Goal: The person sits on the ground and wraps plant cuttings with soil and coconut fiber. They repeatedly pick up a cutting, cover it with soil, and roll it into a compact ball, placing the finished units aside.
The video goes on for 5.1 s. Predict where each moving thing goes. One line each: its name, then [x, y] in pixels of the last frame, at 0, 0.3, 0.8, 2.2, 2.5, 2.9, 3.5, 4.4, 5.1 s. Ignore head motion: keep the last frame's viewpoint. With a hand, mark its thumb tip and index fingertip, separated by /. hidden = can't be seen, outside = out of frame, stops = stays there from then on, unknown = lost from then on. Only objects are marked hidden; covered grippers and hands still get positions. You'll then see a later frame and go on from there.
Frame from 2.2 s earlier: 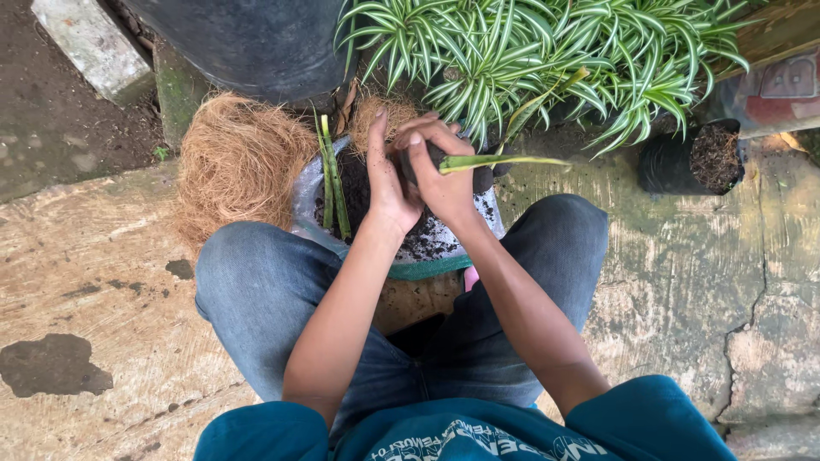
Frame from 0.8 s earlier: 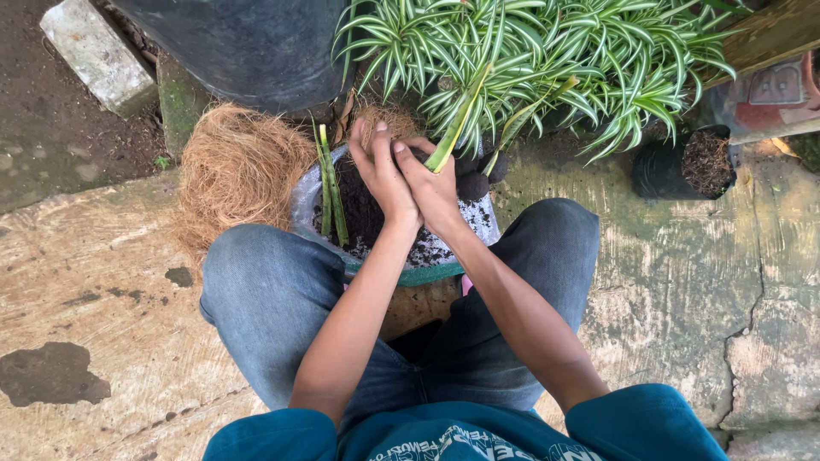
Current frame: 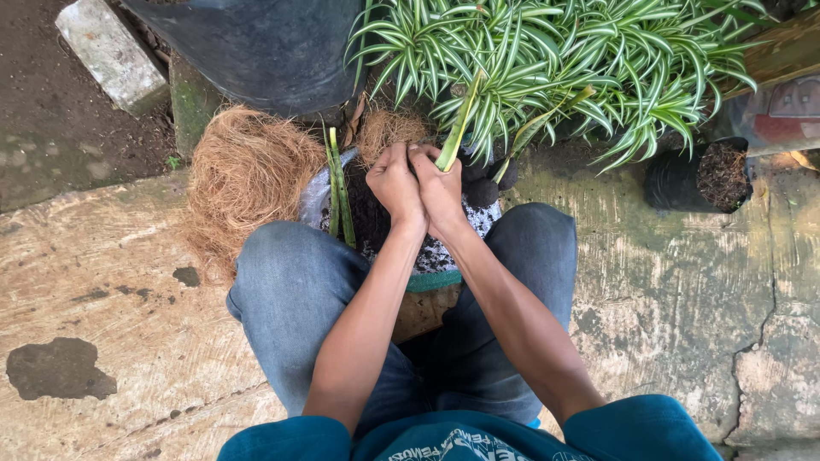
soil ball with green leaf cutting: [425, 172] [425, 169] [431, 152] [446, 166] [459, 172] [437, 177] [428, 172] [428, 183] [425, 194]
left hand: [399, 143]/[413, 156] [401, 144]/[416, 151] [393, 123]/[432, 121] [422, 130]/[423, 91] [426, 138]/[419, 90] [413, 133]/[428, 113] [418, 150]/[429, 170] [407, 143]/[438, 142] [408, 160]/[428, 155]
right hand: [412, 149]/[403, 160] [414, 147]/[407, 158] [409, 141]/[422, 121] [457, 142]/[442, 118] [471, 148]/[447, 149] [442, 159]/[426, 146] [438, 152]/[428, 122] [410, 165]/[401, 156] [424, 169]/[406, 156]

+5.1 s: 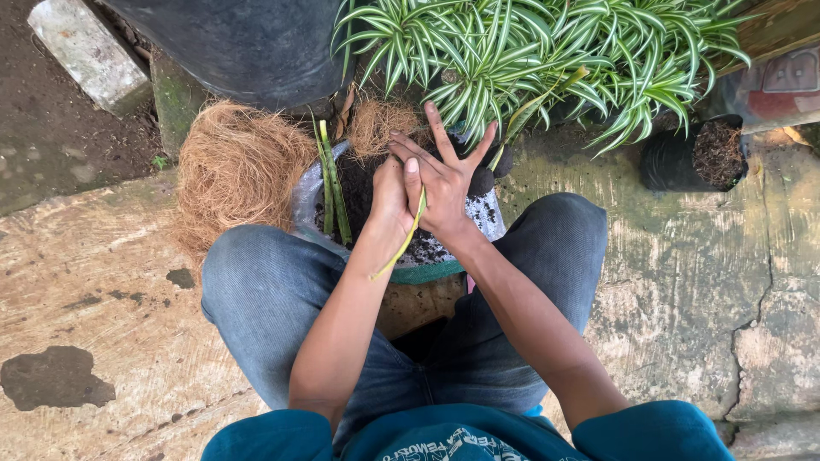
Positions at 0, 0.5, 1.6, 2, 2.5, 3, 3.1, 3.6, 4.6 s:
soil ball with green leaf cutting: [414, 182] [402, 178] [416, 160] [417, 160] [448, 168] [457, 203] [454, 203] [427, 197] [373, 192]
left hand: [396, 149]/[416, 144] [385, 151]/[401, 146] [383, 141]/[399, 115] [389, 143]/[410, 133] [397, 167]/[401, 171] [385, 182]/[392, 189] [386, 184]/[392, 189] [389, 175]/[388, 181] [371, 179]/[374, 171]
right hand: [409, 155]/[392, 143] [393, 152]/[401, 116] [429, 123]/[416, 139] [424, 130]/[402, 141] [438, 145]/[432, 172] [451, 185]/[441, 204] [450, 186]/[441, 205] [420, 187]/[431, 186] [437, 199]/[451, 182]

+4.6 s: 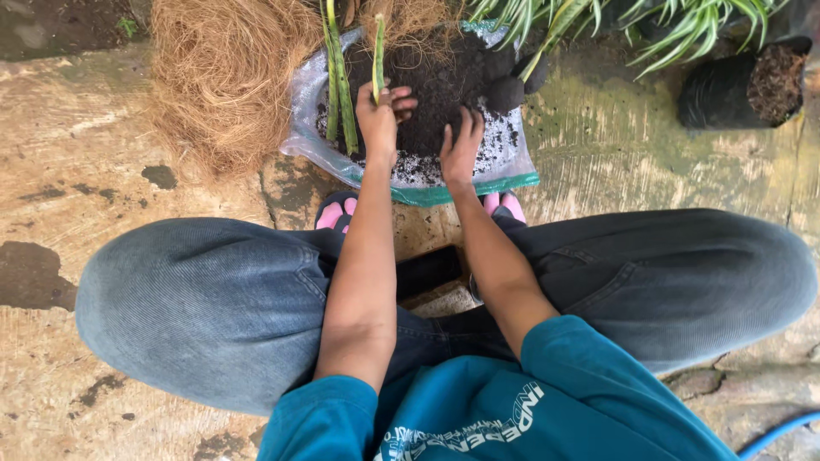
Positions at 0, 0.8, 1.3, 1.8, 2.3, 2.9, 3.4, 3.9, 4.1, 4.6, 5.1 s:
soil ball with green leaf cutting: [383, 105] [443, 80] [447, 85] [452, 90] [456, 71] [438, 83] [423, 93] [427, 87] [432, 89] [453, 79] [431, 76]
left hand: [383, 89]/[387, 81] [406, 35]/[406, 25] [425, 38]/[433, 27] [431, 44]/[442, 40] [432, 48]/[453, 40] [444, 61]/[452, 63] [418, 68]/[427, 73] [423, 65]/[432, 62] [418, 62]/[430, 63] [419, 56]/[441, 54] [427, 38]/[441, 43]
right hand: [452, 124]/[471, 105] [469, 63]/[457, 54] [478, 65]/[458, 68] [469, 72]/[456, 72] [458, 52]/[451, 54] [462, 63]/[465, 28] [463, 54]/[460, 26] [438, 62]/[417, 71] [435, 61]/[421, 73] [447, 50]/[441, 65] [457, 76]/[440, 41]

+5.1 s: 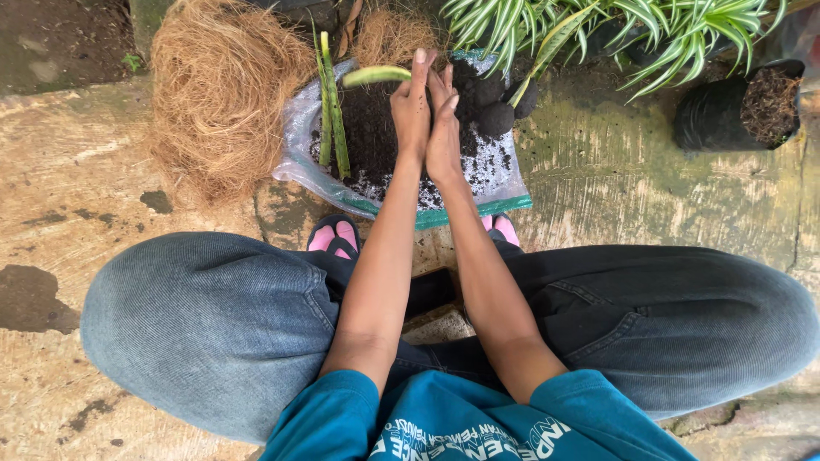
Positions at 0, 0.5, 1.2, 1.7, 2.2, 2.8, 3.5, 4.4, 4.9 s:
soil ball with green leaf cutting: [425, 100] [418, 139] [429, 128] [407, 106] [428, 112] [421, 114] [427, 103] [418, 103] [418, 106]
left hand: [421, 64]/[435, 68] [420, 106]/[418, 135] [443, 106]/[436, 87] [404, 76]/[399, 79] [401, 77]/[426, 80] [396, 89]/[431, 92] [435, 48]/[446, 69] [394, 67]/[421, 51] [389, 75]/[420, 61]
right hand: [449, 101]/[433, 66] [432, 118]/[425, 114] [454, 93]/[423, 87] [419, 103]/[405, 105] [439, 86]/[429, 101] [398, 104]/[397, 88] [435, 76]/[419, 86] [434, 75]/[411, 73] [399, 71]/[396, 62]

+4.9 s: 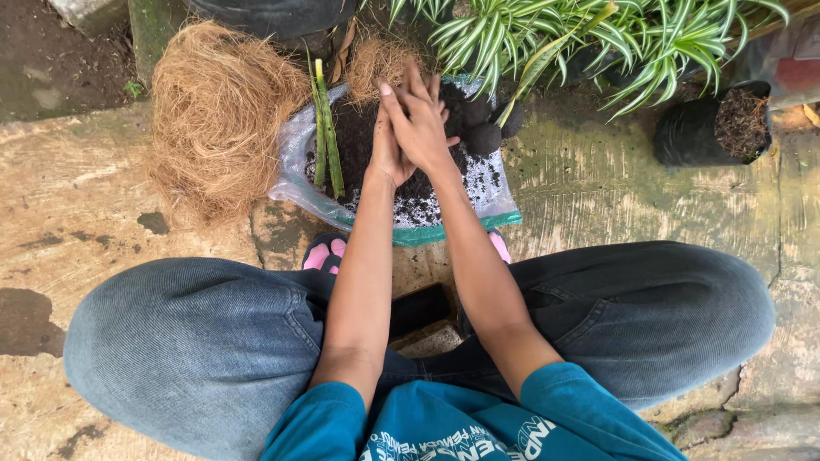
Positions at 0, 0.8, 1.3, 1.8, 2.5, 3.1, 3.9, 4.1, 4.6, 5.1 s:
soil ball with green leaf cutting: [410, 123] [413, 126] [393, 130] [406, 117] [395, 132] [391, 135] [400, 130] [402, 130] [395, 134] [411, 122]
left hand: [381, 94]/[412, 80] [399, 101]/[421, 102] [375, 93]/[403, 76] [374, 86]/[385, 53] [368, 85]/[407, 57] [381, 99]/[409, 94] [379, 86]/[425, 74] [378, 83]/[429, 70] [376, 90]/[421, 84] [396, 91]/[427, 74]
right hand: [391, 90]/[388, 82] [416, 89]/[402, 117] [416, 80]/[395, 54] [413, 92]/[415, 97] [402, 111]/[424, 104] [393, 119]/[398, 106] [416, 114]/[408, 105] [420, 106]/[399, 107] [402, 114]/[406, 99] [397, 96]/[427, 66]

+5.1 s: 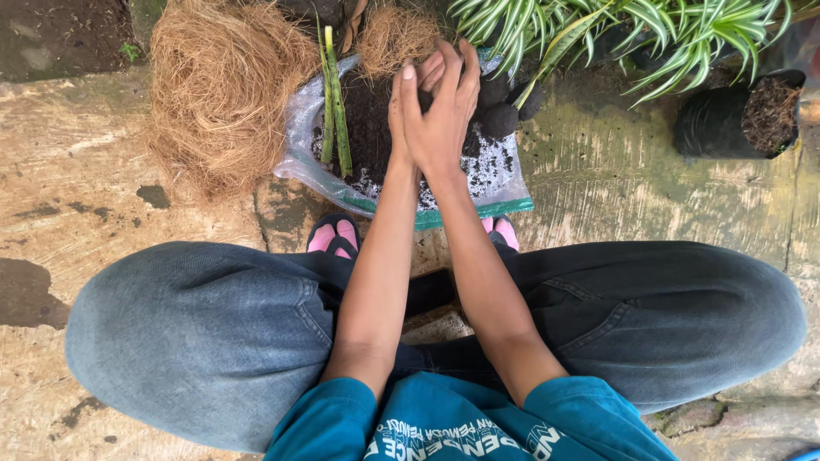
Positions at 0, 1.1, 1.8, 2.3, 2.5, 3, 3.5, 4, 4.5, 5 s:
soil ball with green leaf cutting: [422, 104] [433, 101] [429, 97] [431, 99] [442, 108] [418, 105] [391, 111] [417, 98] stops
left hand: [406, 69]/[440, 52] [385, 61]/[422, 58] [420, 52]/[436, 68] [412, 54]/[436, 70] [425, 56]/[443, 81] [376, 51]/[389, 42] [358, 60]/[321, 53] [391, 49]/[402, 42] [395, 57]/[419, 62] [387, 49]/[415, 71]
right hand: [408, 75]/[442, 43] [446, 57]/[424, 87] [444, 65]/[424, 78] [446, 68]/[427, 65] [457, 55]/[436, 49] [421, 73]/[404, 81] [393, 85]/[382, 94] [422, 77]/[418, 94] [426, 69]/[420, 82] [452, 54]/[426, 50]

